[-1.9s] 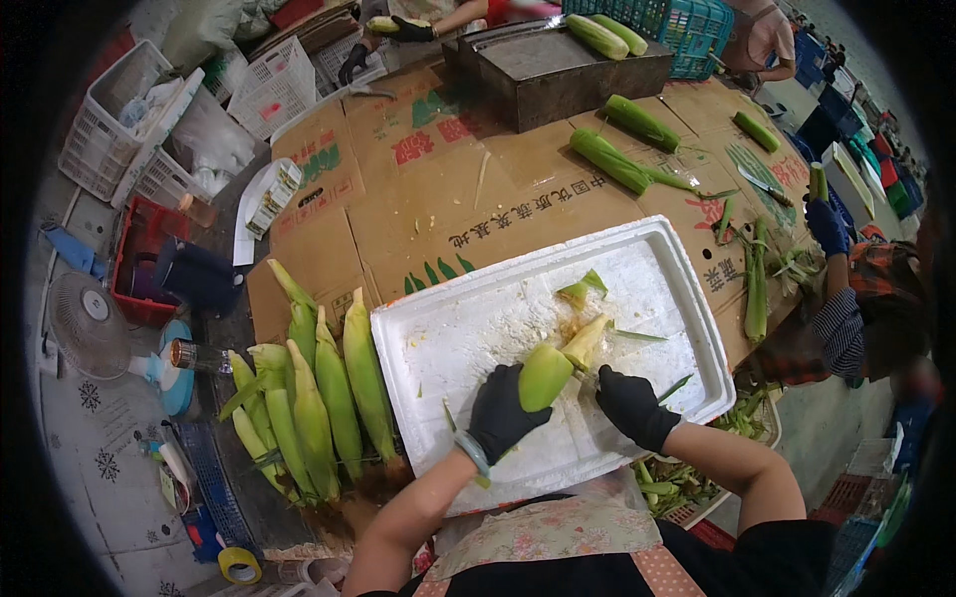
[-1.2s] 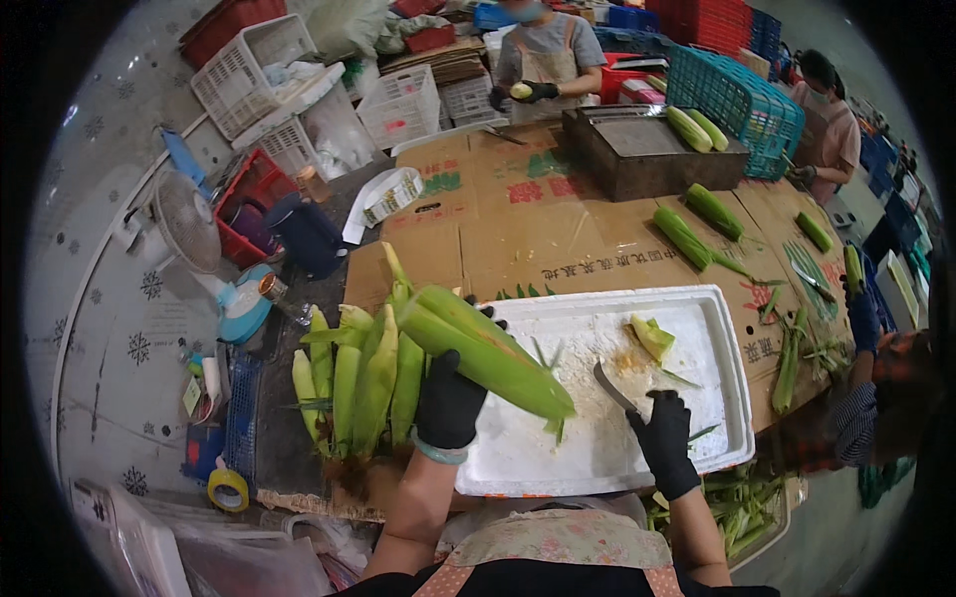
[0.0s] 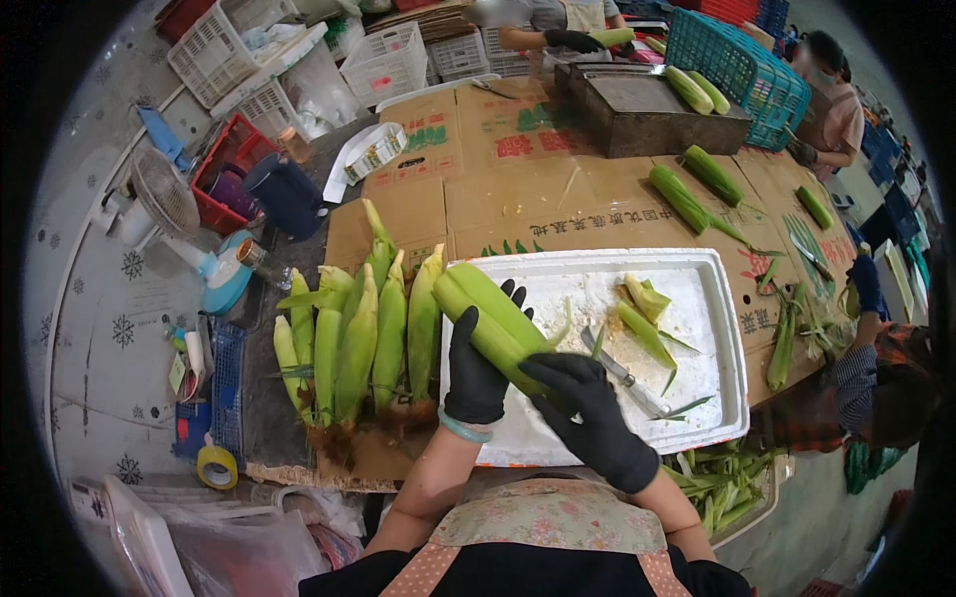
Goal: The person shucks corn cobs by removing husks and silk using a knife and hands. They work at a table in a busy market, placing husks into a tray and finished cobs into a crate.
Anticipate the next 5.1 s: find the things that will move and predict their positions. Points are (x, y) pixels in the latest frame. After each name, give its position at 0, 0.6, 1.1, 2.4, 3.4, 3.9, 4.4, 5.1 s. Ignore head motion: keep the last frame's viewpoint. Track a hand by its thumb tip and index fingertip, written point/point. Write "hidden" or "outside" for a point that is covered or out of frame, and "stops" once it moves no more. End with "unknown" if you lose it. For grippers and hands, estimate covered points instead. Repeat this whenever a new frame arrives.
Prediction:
corn cob with pink-speckled kernels: (493, 325) (533, 331) (592, 336) (399, 341) (519, 365) (531, 363) (516, 354) (389, 306)
left hand: (466, 311)/(491, 282) (508, 338)/(515, 317) (480, 351)/(455, 300) (339, 322)/(363, 293) (521, 358)/(513, 316) (518, 334)/(518, 307) (499, 322)/(510, 300) (325, 281)/(351, 262)
right hand: (558, 394)/(550, 358) (571, 391)/(584, 341) (664, 376)/(633, 356) (692, 365)/(687, 363) (532, 354)/(520, 326) (539, 335)/(534, 325) (532, 364)/(534, 341) (631, 406)/(629, 385)

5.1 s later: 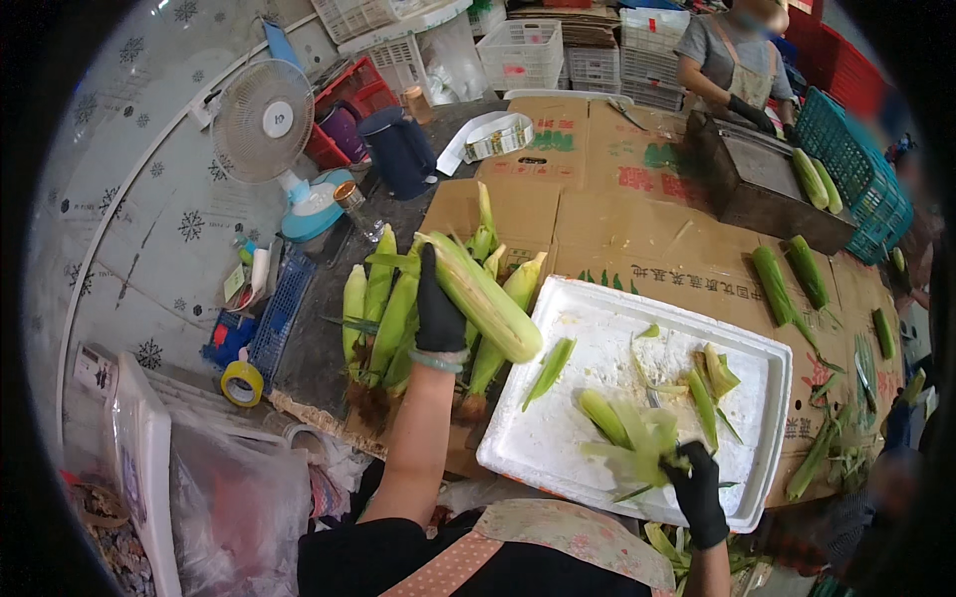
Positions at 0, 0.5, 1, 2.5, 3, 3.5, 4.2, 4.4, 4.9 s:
corn cob with pink-speckled kernels: (481, 298) (565, 414) (555, 394) (491, 323) (562, 378) (497, 341) (529, 354) stops
bunch of peeled corn husks: (627, 430) (657, 439) stops
left hand: (427, 253)/(456, 242) (571, 355)/(592, 353) (555, 337)/(579, 340) (422, 277)/(458, 248) (527, 313)/(564, 313) (433, 292)/(468, 268) (480, 329)/(498, 313) (488, 335)/(499, 317) (499, 338)/(497, 319)
right hand: (666, 469)/(672, 449) (592, 384)/(585, 354) (603, 423)/(596, 407) (645, 451)/(643, 451) (577, 357)/(582, 344) (646, 453)/(645, 439) (565, 394)/(571, 380) (562, 399)/(567, 389) (570, 387)/(581, 377)

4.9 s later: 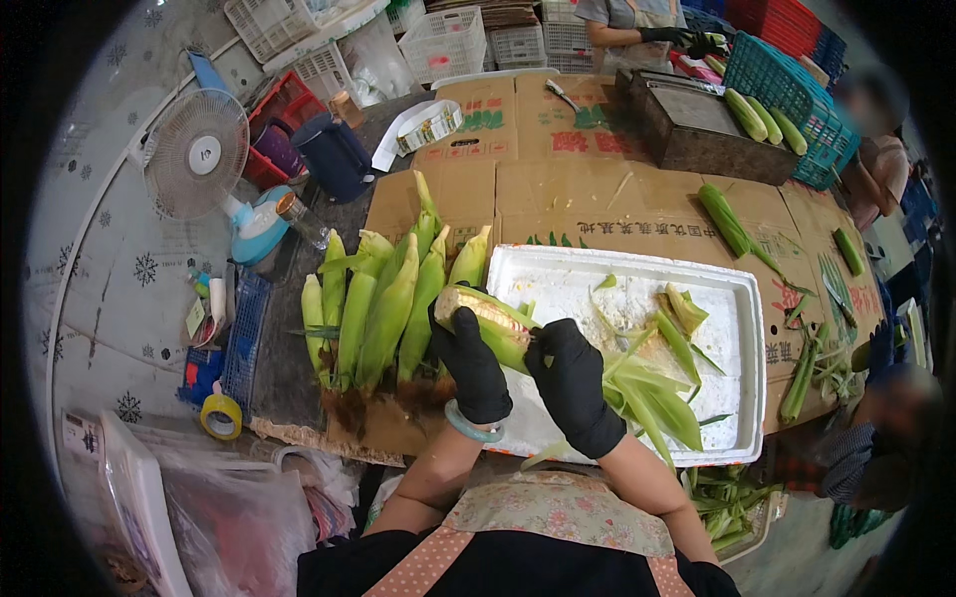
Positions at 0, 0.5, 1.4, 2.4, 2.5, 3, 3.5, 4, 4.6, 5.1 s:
corn cob with pink-speckled kernels: (493, 327) (476, 321) (488, 144) stops
corn cob in green husk: (466, 269) (466, 269) (466, 269) (473, 265) (550, 271) (632, 351) (630, 349) (619, 324) (634, 347) (618, 289)
curved knife with pale handle: hidden hidden (632, 366) (632, 359) (706, 344) (660, 376) (639, 393) (635, 360) (638, 379) (644, 375)
bunch of peeled corn husks: (647, 393) (647, 393) (647, 393) (672, 354) (736, 348) (731, 337) stops
left hand: (453, 311)/(449, 295) (405, 296)/(421, 269) (478, 205)/(495, 201) (466, 312)/(458, 278) (512, 328)/(509, 282) (585, 387)/(589, 339) (587, 389)/(589, 343) (582, 379)/(585, 343) (602, 389)/(606, 350) (569, 314)/(542, 252)
right hand: (536, 349)/(544, 337) (610, 366)/(627, 331) (668, 428)/(675, 407) (622, 388)/(641, 358) (692, 384)/(709, 366) (662, 411)/(662, 403) (640, 420)/(651, 414) (633, 391)/(642, 371) (638, 401)/(649, 388) (644, 393)/(654, 381)

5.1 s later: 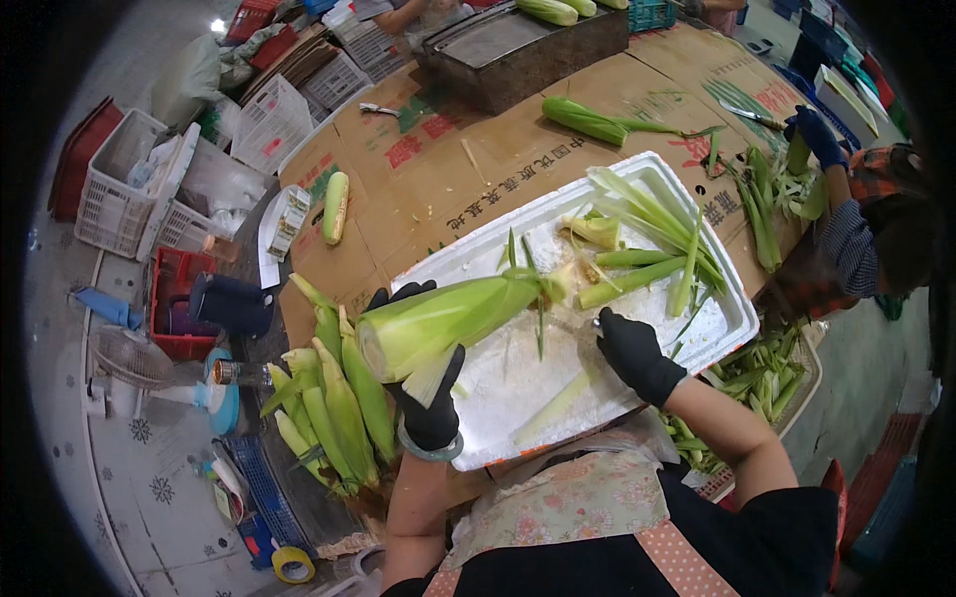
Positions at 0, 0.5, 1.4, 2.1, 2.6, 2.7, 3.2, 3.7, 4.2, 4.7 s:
corn cob in green husk: (445, 319) (495, 370) (540, 364) (498, 371) (506, 375) (509, 380) (469, 369) (503, 374) (503, 381) (527, 364)
curved knife with pale handle: (593, 321) (618, 289) (582, 350) (543, 330) (538, 334) (539, 337) (586, 313) stops
left hand: (453, 342)/(400, 299) (496, 426)/(461, 382) (547, 389)/(522, 353) (522, 371)/(520, 350) (523, 386)/(511, 350) (524, 390)/(514, 355) (484, 368)/(462, 330) (512, 379)/(472, 343) (490, 380)/(468, 356) (444, 354)/(456, 341)
right hand: (605, 337)/(607, 320) (623, 334)/(636, 320) (605, 379)/(608, 364) (572, 355)/(572, 345) (559, 347)/(561, 335) (562, 349)/(564, 337) (601, 334)/(609, 318) (513, 360)/(505, 323) (527, 298)/(498, 298) (539, 328)/(526, 310)

